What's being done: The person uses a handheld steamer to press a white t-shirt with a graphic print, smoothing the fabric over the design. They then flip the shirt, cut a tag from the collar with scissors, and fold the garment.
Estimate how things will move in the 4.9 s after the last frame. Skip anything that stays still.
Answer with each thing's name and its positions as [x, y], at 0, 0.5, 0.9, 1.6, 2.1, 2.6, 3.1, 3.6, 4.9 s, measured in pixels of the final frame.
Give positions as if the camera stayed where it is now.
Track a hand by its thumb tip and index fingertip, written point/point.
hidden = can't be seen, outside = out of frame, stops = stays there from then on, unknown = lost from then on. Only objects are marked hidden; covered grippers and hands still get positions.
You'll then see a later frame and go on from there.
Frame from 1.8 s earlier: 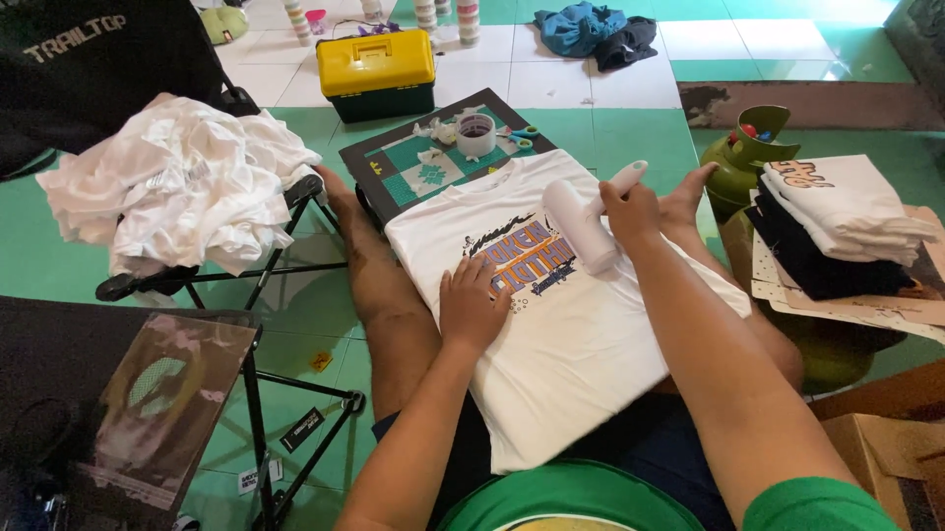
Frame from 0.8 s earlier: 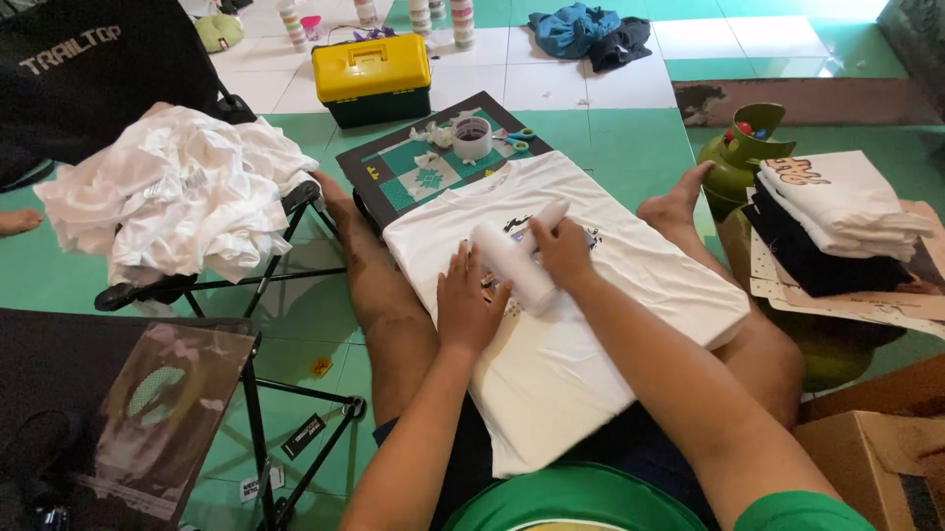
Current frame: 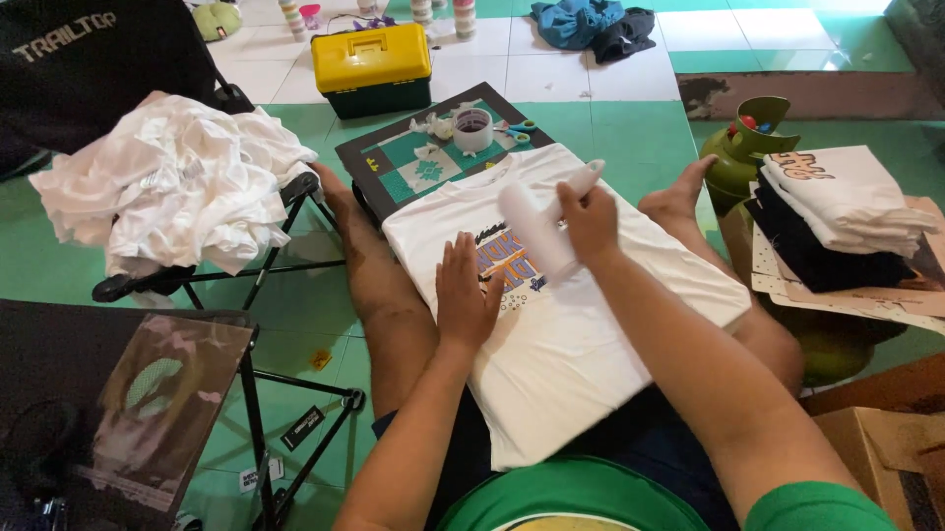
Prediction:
white handheld lint roller: [542, 227] [496, 265] [586, 223] [546, 233] [526, 256] [611, 216] [526, 263] [561, 240] [550, 271]
left hand: [501, 271]/[469, 237] [510, 279]/[484, 236] [512, 289]/[502, 265] [509, 272]/[475, 235] [514, 284]/[490, 249] [513, 285]/[499, 263] [503, 272]/[471, 234] [519, 291]/[503, 261] [504, 285]/[499, 261]
right hand: [561, 186]/[566, 202] [509, 231]/[516, 242] [607, 184]/[615, 196] [571, 189]/[572, 204] [543, 213]/[550, 228] [636, 178]/[714, 154] [547, 215]/[551, 228] [574, 200]/[585, 211] [585, 221]/[572, 226]

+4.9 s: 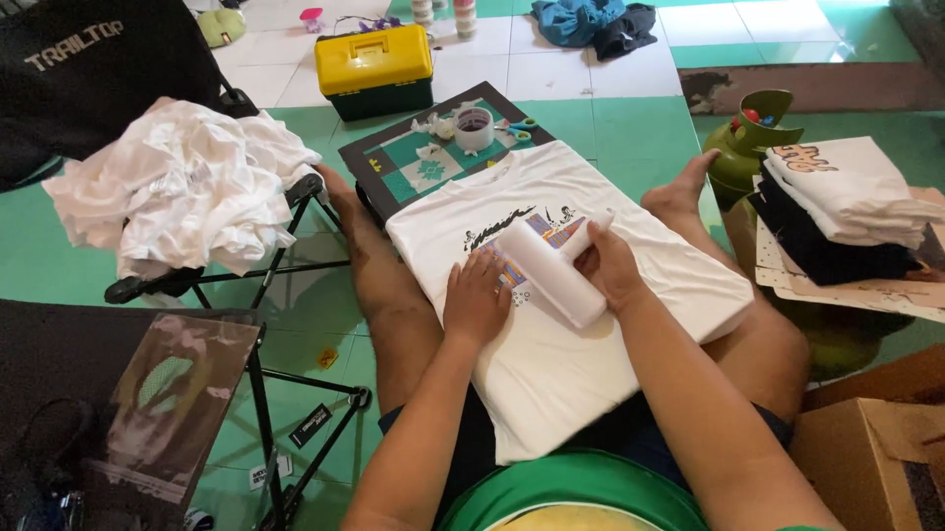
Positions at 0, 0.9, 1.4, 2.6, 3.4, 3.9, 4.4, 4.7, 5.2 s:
white handheld lint roller: [554, 270] [545, 276] [490, 270] [486, 274] [623, 209] [500, 276] [605, 211] [616, 205] [536, 151]
left hand: [508, 285]/[503, 261] [510, 285]/[503, 263] [485, 266]/[458, 238] [485, 275]/[450, 235] [519, 288]/[504, 264] [486, 270]/[446, 234] [488, 268]/[444, 235] [492, 269]/[451, 234] [497, 269]/[459, 236]
right hand: [587, 220]/[575, 225] [574, 226]/[566, 230] [513, 224]/[517, 228] [495, 233]/[500, 241] [643, 176]/[716, 158] [513, 232]/[518, 241] [615, 178]/[625, 187] [639, 169]/[660, 169] [550, 133]/[557, 139]

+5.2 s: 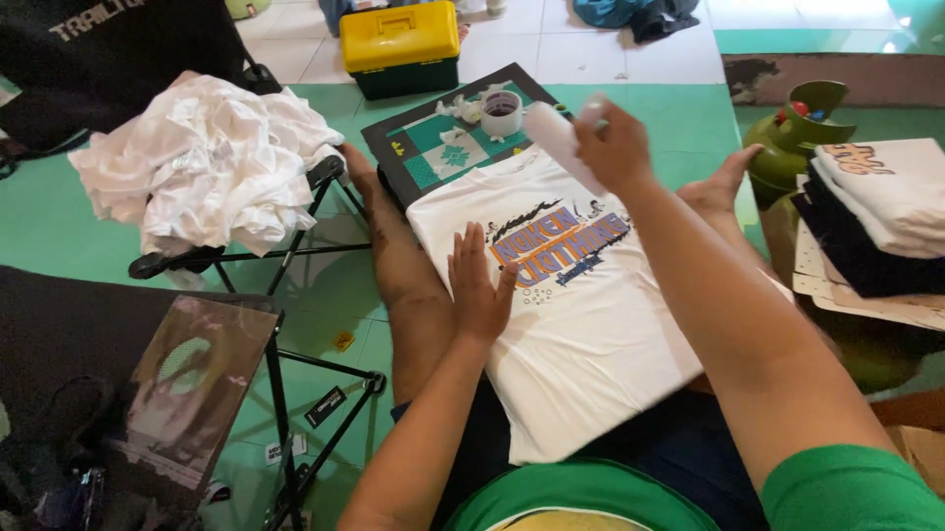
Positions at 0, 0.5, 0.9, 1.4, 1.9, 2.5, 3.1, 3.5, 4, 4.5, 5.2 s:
white handheld lint roller: [569, 143] [476, 61] [494, 71] [526, 58] stops
white t-shirt with purple and orange print: [579, 295] [570, 278] [565, 257] [567, 262] [566, 265] [562, 254] [567, 250] [566, 249] [574, 244] [584, 241] [595, 269]
left hand: [517, 263]/[479, 226] [530, 278]/[505, 243] [528, 271]/[506, 243] [474, 296]/[424, 272] [474, 305]/[450, 284] [453, 279]/[440, 260] [417, 290]/[415, 285] [424, 280]/[435, 276] [465, 245]/[447, 225] [471, 192]/[471, 201] [550, 224]/[552, 199]
right hand: [581, 121]/[588, 127] [485, 97]/[477, 78] [494, 128]/[487, 104] [630, 172]/[649, 166] [687, 228]/[681, 228] [687, 242]/[677, 249] [719, 217]/[720, 221] [684, 221]/[699, 216] [477, 277]/[471, 255] [486, 257]/[493, 185] [563, 203]/[550, 206]

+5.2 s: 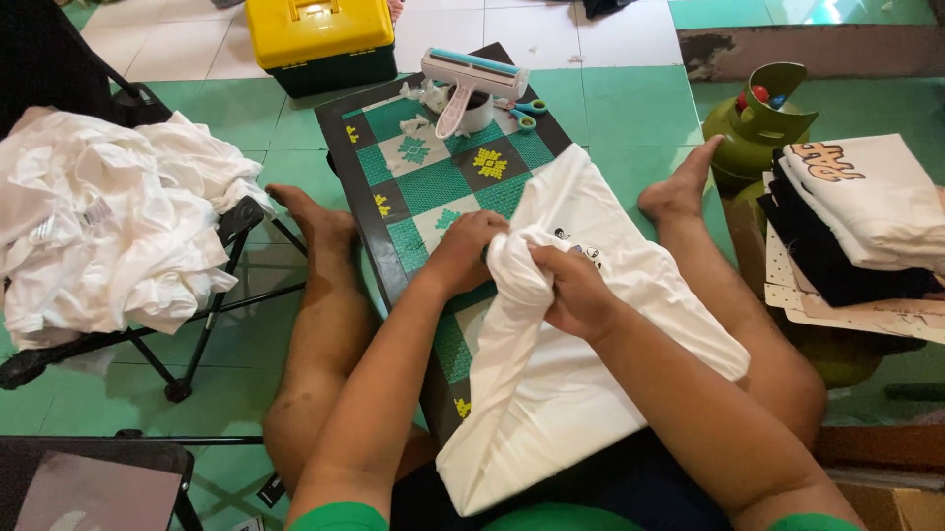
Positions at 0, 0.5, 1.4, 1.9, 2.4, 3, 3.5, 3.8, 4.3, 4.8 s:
white t-shirt with purple and orange print: [569, 332] [573, 328] [595, 341] [594, 353] [540, 485] [533, 381] [534, 330] [538, 334] [533, 325] [534, 310]
left hand: [513, 267]/[514, 237] [458, 221]/[464, 234] [484, 293]/[494, 279] [491, 368]/[479, 316] [259, 211]/[310, 219] [299, 343]/[311, 347] [321, 238]/[329, 247] [381, 258]/[378, 261] [360, 244]/[362, 244] [366, 215]/[366, 220]
right hand: [527, 251]/[513, 252] [617, 214]/[618, 187] [677, 253]/[691, 255] [598, 261]/[614, 249] [659, 383]/[670, 378] [733, 214]/[696, 220] [688, 150]/[687, 153] [620, 154]/[613, 150] [605, 179]/[601, 174] [598, 159]/[590, 157]

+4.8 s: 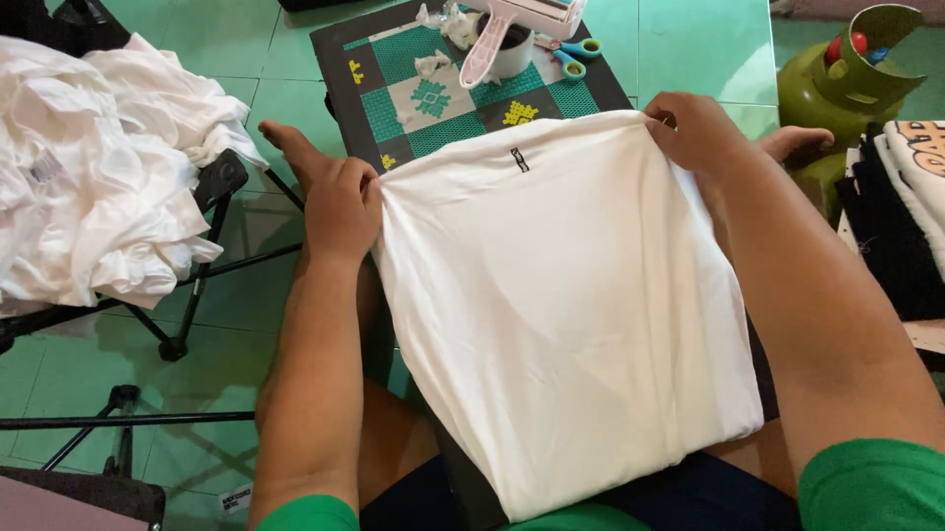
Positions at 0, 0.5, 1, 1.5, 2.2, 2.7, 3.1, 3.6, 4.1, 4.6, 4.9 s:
blue and green scissors: [565, 55] [565, 55] [565, 55] [565, 55] [565, 55] [568, 49] [584, 75] [583, 90] [520, 165] stops
left hand: [372, 178]/[372, 185] [465, 160]/[466, 132] [464, 184]/[464, 188] [478, 184]/[479, 175] [477, 173]/[476, 167] [476, 167]/[475, 175] [472, 170]/[474, 170] [481, 169]/[482, 175] [479, 168]/[477, 172] [470, 162]/[473, 167] [470, 159]/[475, 165]
right hand: [658, 120]/[647, 116] [535, 139]/[528, 120] [553, 162]/[551, 157] [555, 172]/[555, 170] [547, 166]/[551, 168] [580, 59]/[582, 49] [587, 90]/[594, 61] [597, 102]/[597, 88] [545, 189]/[530, 161] [547, 192]/[532, 167] [545, 190]/[525, 162]

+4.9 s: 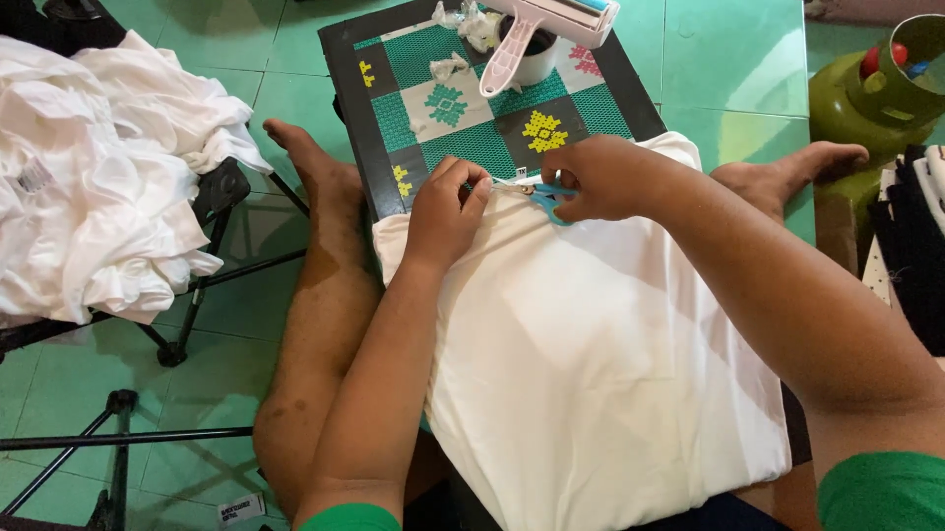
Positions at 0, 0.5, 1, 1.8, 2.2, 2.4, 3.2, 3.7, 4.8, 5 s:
white t-shirt with purple and orange print: [583, 339] [583, 338] [582, 341] [585, 342] [576, 333] [582, 337] [575, 323] [571, 337] [559, 292] [561, 296]
blue and green scissors: [539, 192] [533, 193] [554, 130] [592, 99] stops
small black table with green checkered top: [549, 220] [549, 220] [549, 220] [549, 220] [549, 220] [549, 220] [549, 220] [538, 231] [565, 202] [565, 204]
left hand: [484, 178]/[489, 183] [488, 177]/[491, 184] [449, 159]/[460, 171] [516, 210]/[502, 182] [491, 186]/[492, 182] [492, 194]/[480, 175] [388, 208]/[356, 180] [433, 395]/[421, 349] [424, 328]/[411, 322] [379, 315]/[383, 307]
right hand: [564, 214]/[543, 182] [554, 211]/[532, 179] [581, 151]/[574, 128] [605, 174]/[601, 154] [567, 147]/[569, 121] [625, 155]/[630, 138] [680, 123]/[678, 118] [749, 293]/[732, 304] [732, 316]/[731, 315] [768, 310]/[755, 320]

